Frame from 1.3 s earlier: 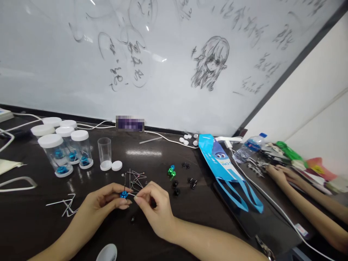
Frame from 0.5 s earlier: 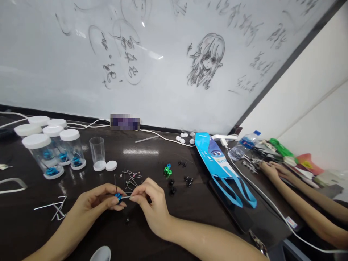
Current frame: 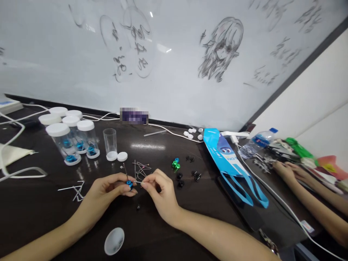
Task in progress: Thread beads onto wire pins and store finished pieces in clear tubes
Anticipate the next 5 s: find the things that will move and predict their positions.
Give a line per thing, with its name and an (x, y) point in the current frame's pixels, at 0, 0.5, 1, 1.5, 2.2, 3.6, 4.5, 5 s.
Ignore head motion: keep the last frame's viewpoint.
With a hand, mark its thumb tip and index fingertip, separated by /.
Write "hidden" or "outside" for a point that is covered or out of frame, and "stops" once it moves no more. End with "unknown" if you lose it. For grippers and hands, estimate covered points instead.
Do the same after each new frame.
left hand: (133, 184)/(135, 182) (132, 183)/(135, 181) (134, 184)/(137, 183) (134, 185)/(137, 186) (134, 189)/(136, 188) (132, 176)/(133, 184) (131, 184)/(133, 184) (133, 183)/(133, 188)
right hand: (143, 183)/(142, 187) (142, 183)/(141, 187) (142, 185)/(140, 189) (142, 185)/(138, 190) (143, 185)/(138, 187) (139, 187)/(138, 179) (141, 183)/(139, 183) (141, 181)/(139, 184)

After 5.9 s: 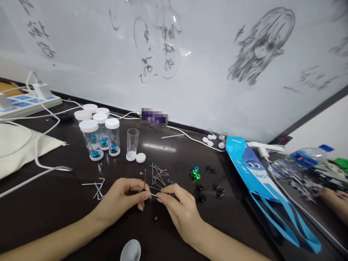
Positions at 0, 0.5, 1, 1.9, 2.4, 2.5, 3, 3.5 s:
right hand: (164, 199)/(154, 196) (162, 195)/(156, 202) (165, 196)/(155, 190) (165, 195)/(156, 195) (163, 196)/(155, 195) (162, 196)/(156, 191) (161, 198)/(154, 185) (166, 197)/(153, 190)

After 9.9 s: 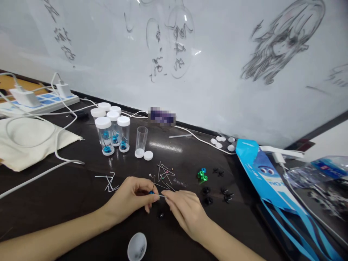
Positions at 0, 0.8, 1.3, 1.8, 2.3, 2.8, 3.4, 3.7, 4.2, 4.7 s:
blue metal bead with wire pin: (152, 192) (152, 196) (153, 197) (150, 179) (149, 177) (152, 180) (153, 184) (152, 182) (150, 180) (152, 179)
silver L-shaped hex key: (162, 196) (165, 200) (165, 201) (163, 188) (162, 193) stops
small black fitting: (215, 171) (215, 171) (215, 171) (215, 171) (215, 171) (215, 171) (193, 175) (181, 176) (158, 180) (162, 178)
left hand: (162, 198)/(159, 202) (163, 199)/(159, 206) (162, 202)/(162, 205) (157, 184)/(158, 180) (153, 172)/(159, 171) (158, 182)/(156, 180) (160, 192)/(160, 185) (159, 189)/(158, 185) (156, 187)/(157, 179) (154, 182)/(156, 175)
right hand: (170, 201)/(163, 195) (171, 199)/(163, 196) (171, 199)/(165, 196) (171, 190)/(168, 186) (184, 177)/(176, 180) (175, 183)/(167, 187) (216, 166)/(215, 165) (216, 162)/(217, 166) (166, 184)/(158, 179) (168, 182)/(161, 167)

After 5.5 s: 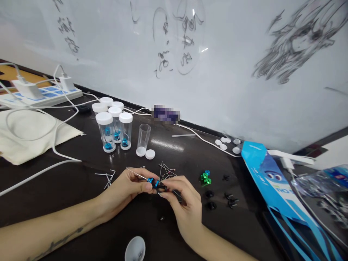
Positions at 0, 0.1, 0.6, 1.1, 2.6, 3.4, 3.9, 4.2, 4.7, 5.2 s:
left hand: (157, 187)/(158, 179) (156, 188)/(158, 180) (156, 189)/(158, 181) (157, 190)/(158, 180) (158, 189)/(159, 181) (158, 190)/(160, 181) (158, 190)/(160, 180) (158, 190)/(159, 181) (158, 193)/(159, 182) (159, 195)/(161, 184)

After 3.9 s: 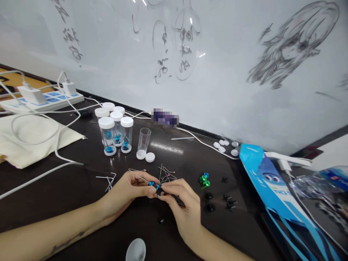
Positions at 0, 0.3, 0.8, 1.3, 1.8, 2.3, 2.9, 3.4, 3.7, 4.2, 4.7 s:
small black fitting: (160, 191) (160, 191) (162, 191) (163, 192) (165, 193) (161, 186) (162, 186) (162, 184) stops
left hand: (158, 192)/(159, 182) (158, 192)/(159, 183) (158, 195)/(159, 184) (159, 197)/(161, 186) (159, 199)/(161, 187) (157, 189)/(158, 180) (158, 189)/(159, 180) (157, 187)/(158, 178) stops
right hand: (164, 193)/(161, 191) (163, 194)/(161, 192) (162, 194)/(160, 192) (166, 192)/(162, 190) (169, 187)/(162, 186) (163, 192)/(162, 188) (163, 191)/(161, 188) (166, 188)/(163, 182) (173, 186)/(161, 183) (176, 186)/(163, 180) (177, 186)/(163, 181)

